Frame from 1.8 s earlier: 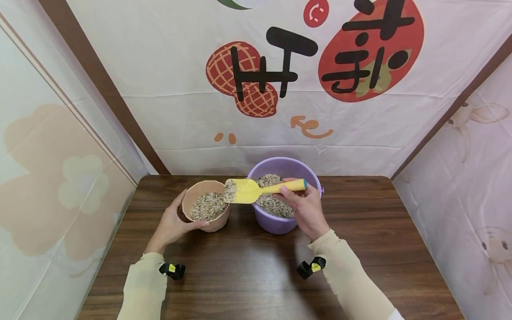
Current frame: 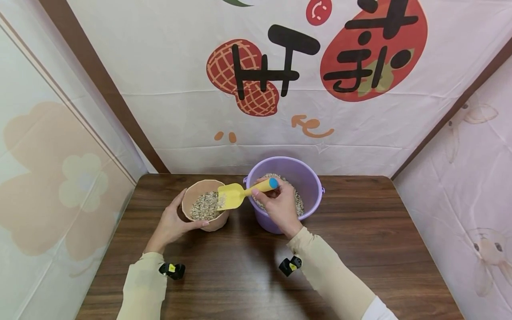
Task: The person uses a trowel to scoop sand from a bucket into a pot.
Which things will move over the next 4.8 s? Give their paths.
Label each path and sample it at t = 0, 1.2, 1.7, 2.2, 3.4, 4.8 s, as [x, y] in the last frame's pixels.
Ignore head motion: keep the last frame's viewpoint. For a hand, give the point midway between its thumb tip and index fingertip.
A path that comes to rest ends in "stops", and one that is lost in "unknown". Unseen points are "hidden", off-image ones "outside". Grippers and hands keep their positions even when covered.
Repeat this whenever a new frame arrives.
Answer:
yellow plastic trowel: [246, 193] [255, 186] [270, 183] [287, 181] [311, 185] [311, 187]
right hand: [244, 186] [259, 181] [278, 178] [294, 176] [319, 180] [318, 182]

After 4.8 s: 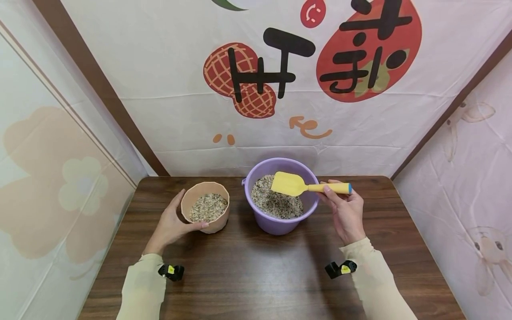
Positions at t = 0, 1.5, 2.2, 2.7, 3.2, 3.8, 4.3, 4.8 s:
yellow plastic trowel: [309, 188] [315, 189] [311, 194] [308, 194] [305, 194] [302, 195] [299, 196] [293, 194]
left hand: [185, 205] [246, 193] stops
right hand: [316, 183] [320, 185] [312, 187] [307, 184] [303, 184] [299, 185] [295, 186] [291, 184]

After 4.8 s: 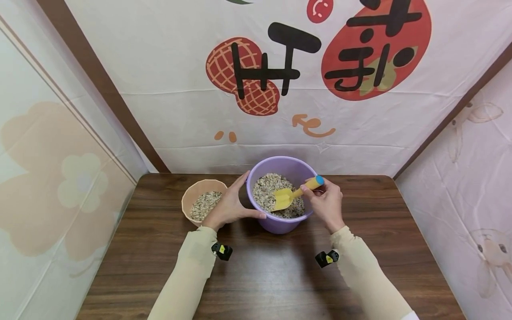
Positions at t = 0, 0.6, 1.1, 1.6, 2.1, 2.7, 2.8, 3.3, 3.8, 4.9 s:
yellow plastic trowel: [295, 194] [288, 190] [288, 192] [289, 191] [288, 188] [294, 184] [297, 184] [305, 188] stops
right hand: [293, 184] [288, 181] [289, 186] [290, 185] [292, 182] [304, 182] [307, 182] [315, 186] stops

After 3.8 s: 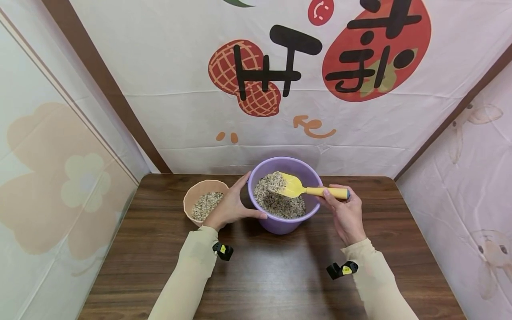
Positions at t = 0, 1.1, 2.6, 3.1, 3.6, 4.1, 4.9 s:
yellow plastic trowel: [306, 189] [308, 188] [308, 188] [309, 189] [295, 186] [262, 188] [237, 186]
right hand: [316, 188] [318, 186] [320, 186] [319, 186] [306, 183] [270, 184] [241, 179]

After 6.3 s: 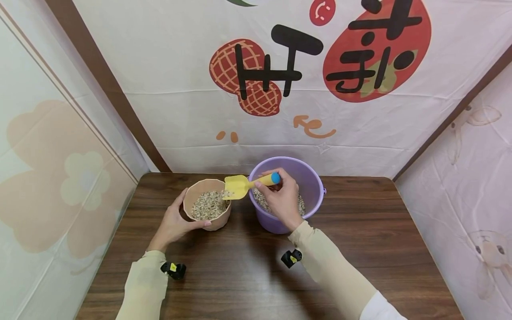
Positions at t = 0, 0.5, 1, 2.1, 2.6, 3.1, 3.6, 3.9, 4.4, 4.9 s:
yellow plastic trowel: [250, 184] [251, 184] [258, 181] [303, 182] [330, 183] [356, 183] [375, 188] [375, 194] [365, 209] [361, 218]
right hand: [248, 179] [249, 180] [262, 176] [314, 178] [343, 179] [368, 182] [386, 191] [384, 197] [372, 209] [366, 219]

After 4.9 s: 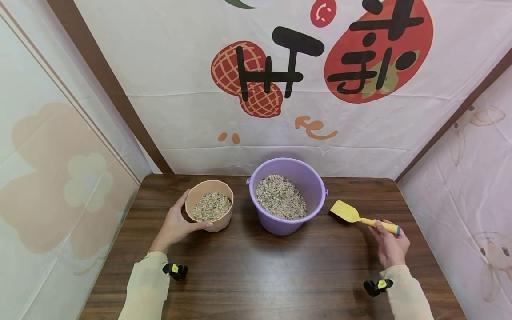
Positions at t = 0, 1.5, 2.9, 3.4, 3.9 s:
right hand: [368, 220] [362, 223] [362, 228] [362, 228] unknown

